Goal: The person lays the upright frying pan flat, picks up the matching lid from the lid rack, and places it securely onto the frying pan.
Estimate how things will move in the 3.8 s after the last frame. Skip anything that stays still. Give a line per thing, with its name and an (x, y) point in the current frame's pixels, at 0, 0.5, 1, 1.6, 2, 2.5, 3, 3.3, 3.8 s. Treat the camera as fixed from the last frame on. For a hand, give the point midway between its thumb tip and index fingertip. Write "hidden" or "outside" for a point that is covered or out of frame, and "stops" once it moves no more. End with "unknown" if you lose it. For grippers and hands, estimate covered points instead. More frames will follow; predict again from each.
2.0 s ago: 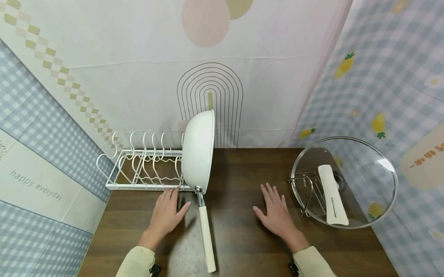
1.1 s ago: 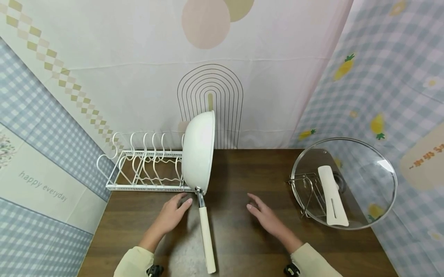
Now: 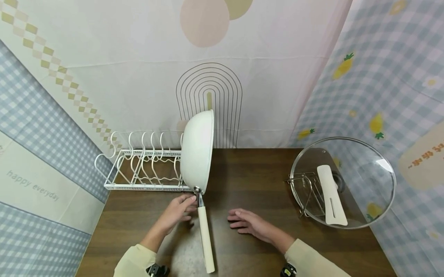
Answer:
left hand: (197, 197) (201, 198) (205, 198) (208, 199) stops
right hand: (235, 211) (228, 217) (215, 225) (206, 229) (203, 233) (204, 232) (206, 233) stops

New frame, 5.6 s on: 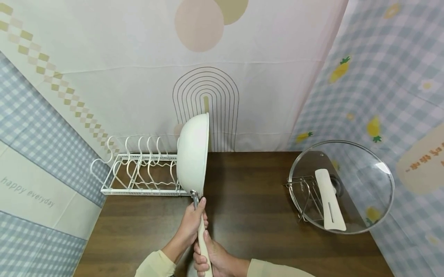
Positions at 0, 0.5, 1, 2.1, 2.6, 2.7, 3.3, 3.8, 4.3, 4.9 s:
white frying pan with dark interior: (193, 159) (194, 159) (194, 159) (191, 153) (191, 149) (190, 147) (185, 140) (181, 136) (181, 132) (178, 127)
left hand: (206, 204) (206, 204) (206, 203) (206, 199) (206, 196) (206, 195) (203, 191) (202, 190) (204, 187) (205, 188)
right hand: (205, 241) (205, 241) (205, 242) (205, 239) (204, 235) (204, 235) (202, 231) (202, 229) (204, 227) (208, 226)

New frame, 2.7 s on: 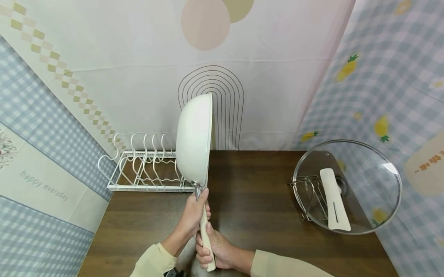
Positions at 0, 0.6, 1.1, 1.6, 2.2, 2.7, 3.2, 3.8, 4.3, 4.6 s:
white frying pan with dark interior: (194, 145) (189, 138) (185, 134) (185, 130) (182, 125) (185, 119) (191, 117) (196, 122) (201, 126) (203, 130)
left hand: (209, 193) (207, 189) (205, 188) (207, 185) (209, 186) (212, 182) (216, 180) (218, 181) (220, 182) (221, 184)
right hand: (208, 232) (206, 228) (205, 226) (208, 225) (211, 223) (214, 221) (217, 223) (218, 225) stops

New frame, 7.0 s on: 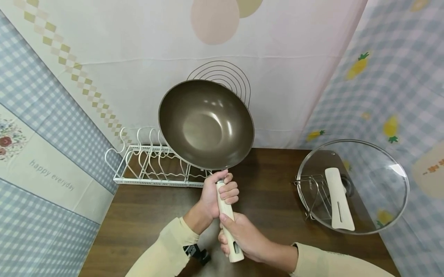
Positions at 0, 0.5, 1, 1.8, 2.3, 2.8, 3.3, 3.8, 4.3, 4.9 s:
white frying pan with dark interior: (207, 129) (212, 130) (217, 134) (222, 137) (223, 137) (225, 137) (224, 135) (226, 137) (228, 139) (230, 141)
left hand: (228, 177) (231, 178) (232, 179) (234, 180) (236, 181) (236, 181) (236, 179) (236, 182) (238, 184) (239, 186)
right hand: (222, 221) (222, 223) (223, 225) (222, 228) (223, 230) (228, 225) (248, 201) (266, 173) (283, 140) (282, 117)

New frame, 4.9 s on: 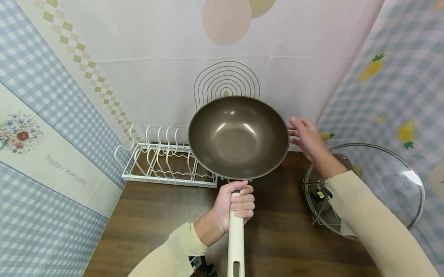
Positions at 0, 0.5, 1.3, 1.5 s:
right hand: (292, 119) (282, 114) (278, 117) (280, 117)

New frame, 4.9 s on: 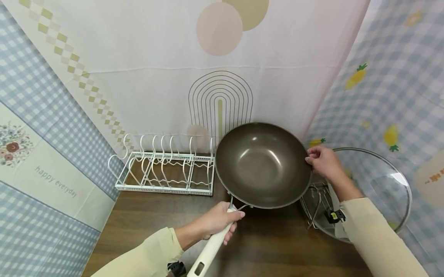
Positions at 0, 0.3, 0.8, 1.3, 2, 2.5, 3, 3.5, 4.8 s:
white frying pan with dark interior: (262, 168) (260, 170) (259, 173) (257, 176) (255, 178) (252, 182) (252, 185) (251, 188) (250, 190)
left hand: (243, 217) (241, 220) (238, 220) (233, 220) (225, 215) (221, 217) (219, 218) (215, 216) (210, 207)
right hand: (307, 155) (304, 158) (304, 162) (303, 167) (300, 174) (298, 181) (296, 187) (295, 194) (290, 202)

